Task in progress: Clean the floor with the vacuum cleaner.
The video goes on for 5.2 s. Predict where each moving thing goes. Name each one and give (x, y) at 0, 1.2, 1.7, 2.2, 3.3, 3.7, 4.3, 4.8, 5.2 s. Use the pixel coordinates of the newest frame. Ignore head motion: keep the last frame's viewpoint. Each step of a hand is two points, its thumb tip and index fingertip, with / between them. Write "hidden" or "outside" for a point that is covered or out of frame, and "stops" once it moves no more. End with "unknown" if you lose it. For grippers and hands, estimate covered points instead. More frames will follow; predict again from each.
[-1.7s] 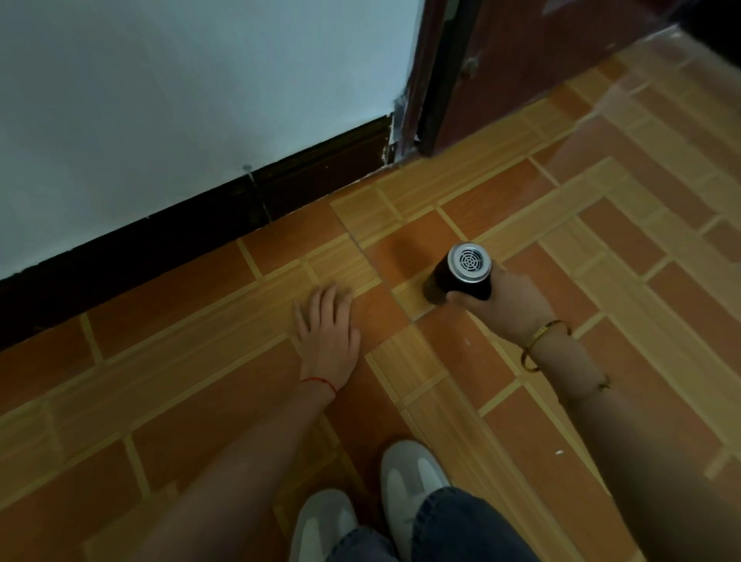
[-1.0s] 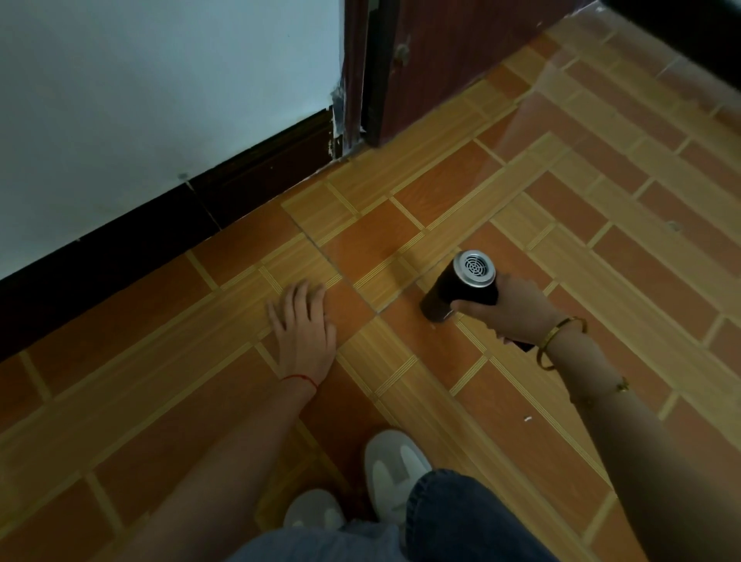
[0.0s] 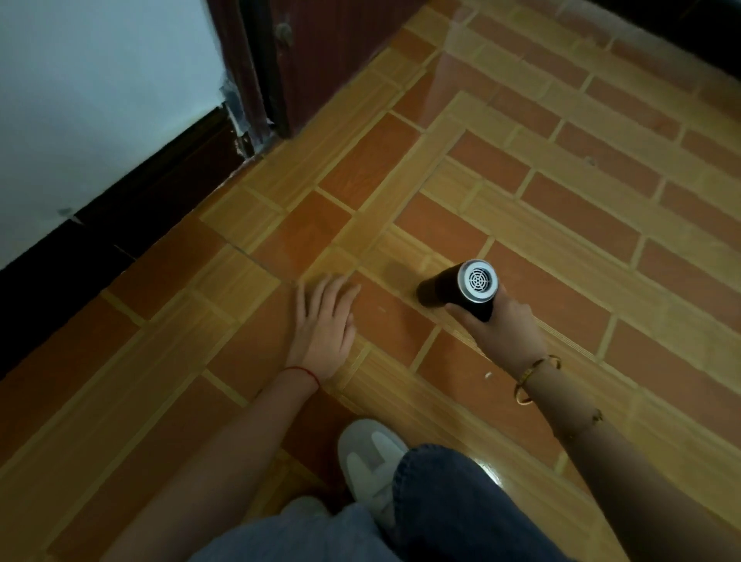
black handheld vacuum cleaner: (467, 290) (532, 352) (539, 341) (470, 288) (306, 214) (278, 186) (268, 140) (274, 130) (253, 142)
left hand: (349, 316)/(354, 290) (358, 313)/(364, 288) (356, 312)/(361, 287) (288, 309)/(284, 281) (234, 316)/(214, 292) (230, 312)/(213, 292) stops
right hand: (449, 305)/(475, 281) (520, 368)/(533, 338) (523, 357)/(543, 336) (455, 303)/(478, 272) (290, 231)/(315, 198) (260, 205)/(281, 175) (251, 160)/(280, 135) (259, 147)/(287, 124) (240, 161)/(260, 129)

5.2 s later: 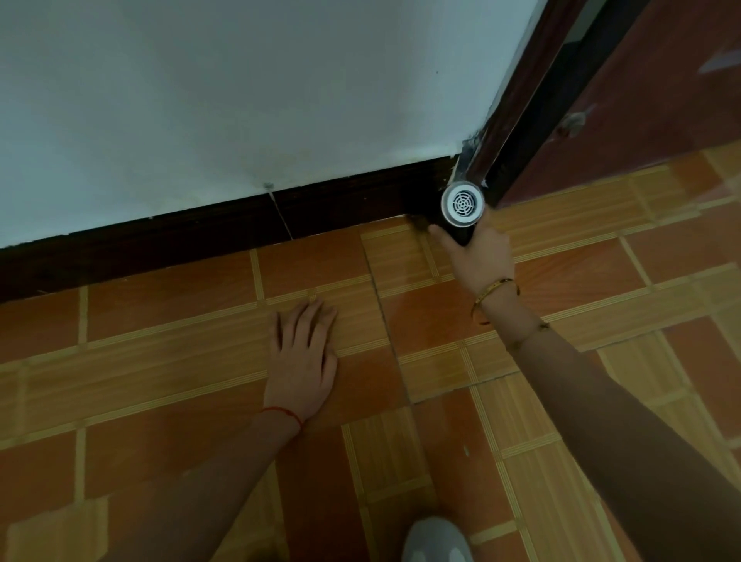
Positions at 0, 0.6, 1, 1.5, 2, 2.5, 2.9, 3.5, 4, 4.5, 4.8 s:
black handheld vacuum cleaner: (459, 212) (417, 223) (385, 233) (428, 228) (415, 239) (313, 256) (322, 250) (248, 266) (114, 281) (24, 293) (98, 278)
left hand: (328, 344)/(330, 311) (329, 345)/(331, 312) (330, 345)/(330, 311) (308, 348)/(309, 316) (246, 361)/(238, 331) (244, 362)/(237, 331) (244, 362)/(237, 330) (191, 386)/(181, 352) (131, 408)/(113, 376) stops
right hand: (434, 225)/(473, 202) (397, 238)/(434, 205) (367, 252)/(396, 215) (405, 242)/(443, 210) (395, 256)/(433, 226) (299, 275)/(325, 233) (301, 266)/(330, 228) (225, 285)/(251, 242) (89, 306)/(118, 255) (6, 323)/(31, 269) (72, 309)/(102, 257)

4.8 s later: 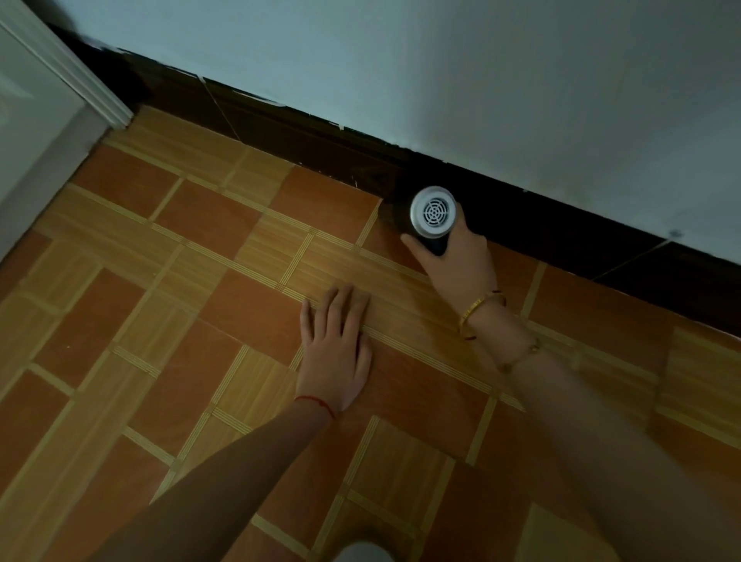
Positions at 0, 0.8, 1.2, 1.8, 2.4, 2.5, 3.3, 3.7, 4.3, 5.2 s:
black handheld vacuum cleaner: (428, 219) (414, 216) (514, 256) (632, 314) outside outside outside outside outside outside
left hand: (365, 333)/(363, 297) (365, 333)/(363, 297) (367, 334)/(363, 297) (436, 367)/(438, 326) (505, 381)/(509, 341) (506, 381)/(508, 341) (579, 427)/(585, 395) (591, 461)/(600, 426) (580, 458)/(598, 422) (496, 381)/(500, 346)
right hand: (401, 233)/(437, 201) (393, 229)/(426, 201) (488, 268)/(528, 242) (599, 323)/(647, 302) (739, 375)/outside outside outside outside outside (708, 379)/outside

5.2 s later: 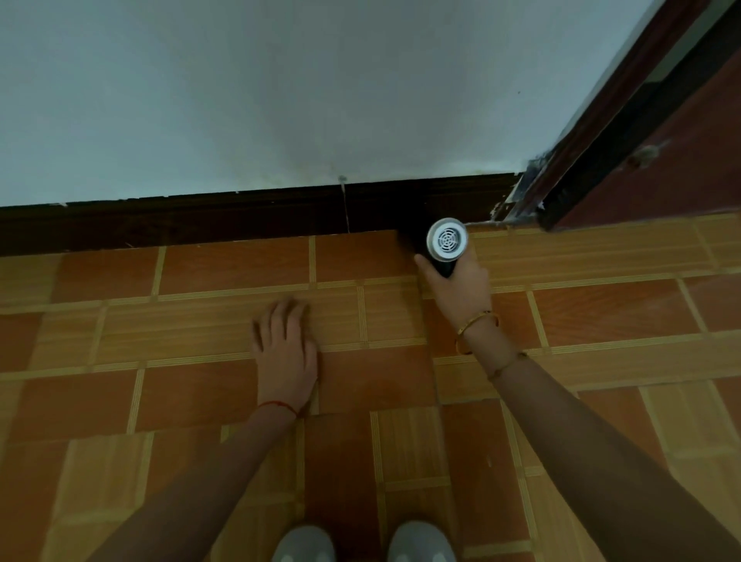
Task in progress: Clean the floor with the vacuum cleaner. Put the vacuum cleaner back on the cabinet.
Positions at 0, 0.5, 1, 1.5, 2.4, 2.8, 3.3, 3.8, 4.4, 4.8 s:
black handheld vacuum cleaner: (440, 246) (373, 259) (363, 313) (359, 316) (346, 302) (310, 210) hidden hidden hidden hidden
left hand: (304, 336)/(303, 309) (281, 349)/(278, 322) (279, 369)/(286, 346) (288, 371)/(295, 350) (290, 353)/(293, 332) (215, 325)/(232, 302) unknown
right hand: (417, 256)/(444, 244) (359, 262)/(364, 281) (362, 308)/(358, 341) (363, 311)/(350, 338) (351, 298)/(342, 330) (315, 196)/(293, 252) unknown

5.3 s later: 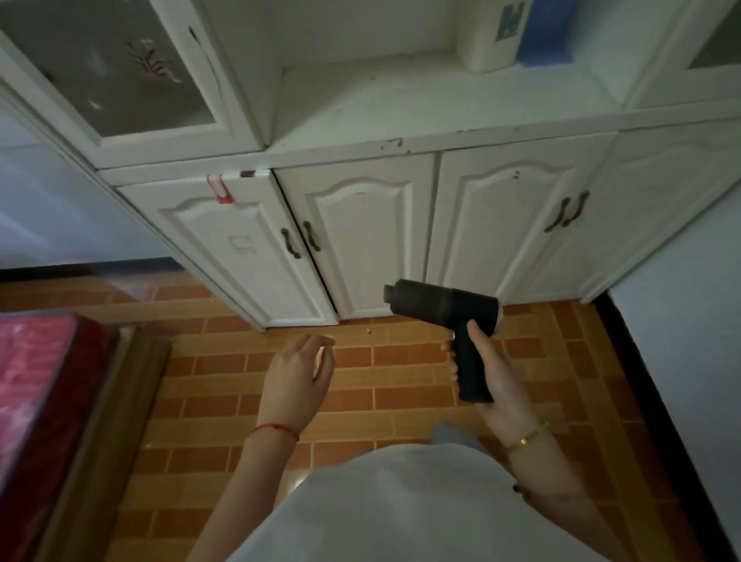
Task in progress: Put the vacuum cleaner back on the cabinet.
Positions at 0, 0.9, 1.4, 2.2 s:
black handheld vacuum cleaner: (457, 316) (369, 94) (332, 41) (315, 50)
left hand: (329, 349)/(333, 347) (293, 132)/(299, 132) (305, 129)/(307, 121) (307, 127)/(308, 117)
right hand: (463, 325)/(442, 333) (375, 93)/(370, 112) (334, 34)/(340, 56) (318, 47)/(334, 69)

